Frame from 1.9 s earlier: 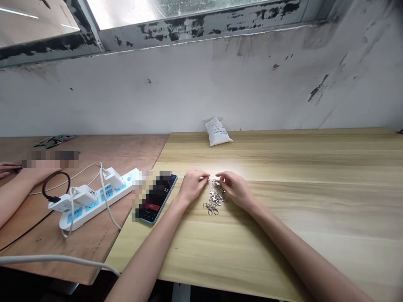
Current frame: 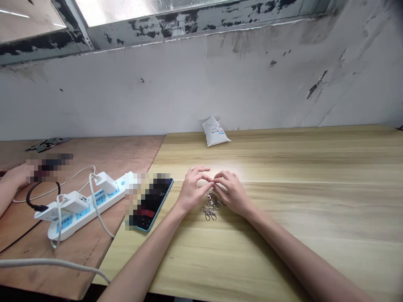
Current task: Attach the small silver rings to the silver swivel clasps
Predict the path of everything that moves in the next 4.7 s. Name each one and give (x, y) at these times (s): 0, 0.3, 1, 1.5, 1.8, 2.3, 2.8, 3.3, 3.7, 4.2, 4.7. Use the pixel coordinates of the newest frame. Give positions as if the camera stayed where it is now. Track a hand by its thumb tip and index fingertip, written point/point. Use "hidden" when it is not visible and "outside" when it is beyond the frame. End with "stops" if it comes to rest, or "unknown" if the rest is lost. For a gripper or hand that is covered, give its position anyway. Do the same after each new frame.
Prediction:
right hand: (215, 184)/(211, 185) (214, 183)/(210, 185) (218, 182)/(218, 187) (215, 184)/(214, 187) (216, 183)/(213, 185) (216, 183)/(214, 185) (214, 185)/(213, 187) (219, 176)/(217, 188) (217, 182)/(214, 189) stops

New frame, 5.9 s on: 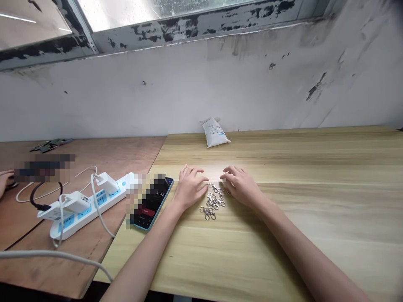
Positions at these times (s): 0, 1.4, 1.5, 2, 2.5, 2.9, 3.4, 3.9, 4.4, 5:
left hand: (207, 185)/(209, 182) (212, 184)/(213, 185) (211, 184)/(213, 186) (212, 183)/(213, 184) (211, 183)/(214, 185) (212, 184)/(214, 187) (213, 187)/(214, 189) (209, 184)/(210, 186) (207, 182)/(208, 183) (207, 180)/(209, 182)
right hand: (226, 179)/(221, 181) (214, 182)/(213, 185) (213, 183)/(212, 185) (213, 184)/(210, 179) (214, 181)/(213, 182) (214, 183)/(213, 185) (215, 184)/(214, 187) (214, 184)/(214, 185) (217, 185)/(213, 186) (215, 185)/(212, 179)

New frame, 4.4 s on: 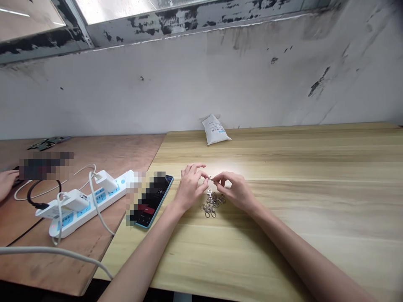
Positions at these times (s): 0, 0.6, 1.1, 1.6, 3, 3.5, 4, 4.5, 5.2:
silver swivel clasp: hidden hidden hidden hidden (211, 197) (212, 199) (216, 178) (214, 179) (210, 180)
right hand: (217, 183)/(214, 184) (215, 183)/(212, 177) (215, 182)/(209, 184) (212, 188)/(210, 192) (213, 197)/(208, 199) (215, 196)/(213, 198) (220, 179)/(221, 184) (217, 181)/(219, 186) (217, 183)/(213, 179)

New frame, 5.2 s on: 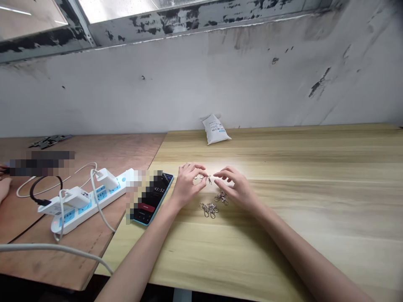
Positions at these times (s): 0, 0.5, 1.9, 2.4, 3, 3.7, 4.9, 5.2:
silver swivel clasp: (210, 180) (211, 182) (214, 179) (215, 180) (224, 172) stops
silver swivel clasp: hidden hidden hidden hidden (216, 200) (215, 181) (213, 184) (213, 185)
left hand: (205, 178)/(207, 179) (209, 181)/(211, 182) (207, 179)/(208, 181) (201, 180)/(201, 182) (221, 198)/(219, 198) (214, 184)/(215, 185) stops
right hand: (217, 182)/(213, 179) (220, 180)/(220, 183) (218, 179)/(216, 182) (218, 181)/(211, 183) (233, 175)/(226, 174) (217, 183)/(215, 189) stops

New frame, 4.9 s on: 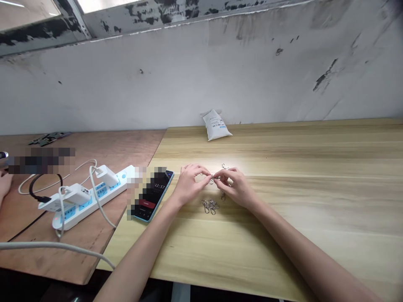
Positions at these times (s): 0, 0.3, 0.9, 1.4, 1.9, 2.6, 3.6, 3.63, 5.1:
silver swivel clasp: (213, 180) (213, 180) (211, 181) (215, 178) (210, 178) (217, 179) (224, 187) (224, 187) hidden
pair of silver swivel clasps: hidden hidden hidden (238, 212) (242, 230) stops
left hand: (212, 177)/(211, 179) (212, 177)/(214, 181) (209, 179)/(208, 181) (210, 177)/(211, 180) (208, 178)/(208, 180) (210, 176)/(210, 178) (200, 174)/(202, 172) (201, 175)/(203, 173) (217, 185)/(218, 186)
right hand: (215, 179)/(214, 181) (215, 181)/(214, 182) (214, 180)/(212, 182) (215, 177)/(218, 187) (213, 180)/(214, 175) (216, 179)/(223, 187) (229, 188)/(220, 187) (228, 188)/(220, 188) (218, 184)/(215, 186)

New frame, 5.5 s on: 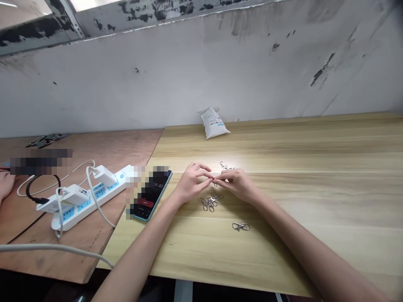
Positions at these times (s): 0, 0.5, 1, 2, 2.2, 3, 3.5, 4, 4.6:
silver swivel clasp: (215, 182) (214, 187) (213, 177) (213, 174) (208, 180) (221, 173) (223, 168) (224, 171) hidden
left hand: (211, 179)/(214, 180) (213, 183)/(216, 184) (208, 180)/(209, 182) (209, 179)/(211, 181) (205, 178)/(208, 179) (205, 175)/(206, 170) (219, 197)/(216, 194) (211, 191)/(209, 192) (218, 191)/(221, 186)
right hand: (213, 181)/(214, 186) (215, 186)/(215, 191) (215, 179)/(215, 183) (219, 175)/(212, 176) (213, 182)/(207, 186) (218, 176)/(215, 168) (226, 168)/(222, 164) (224, 171)/(219, 169) (221, 174)/(218, 174)

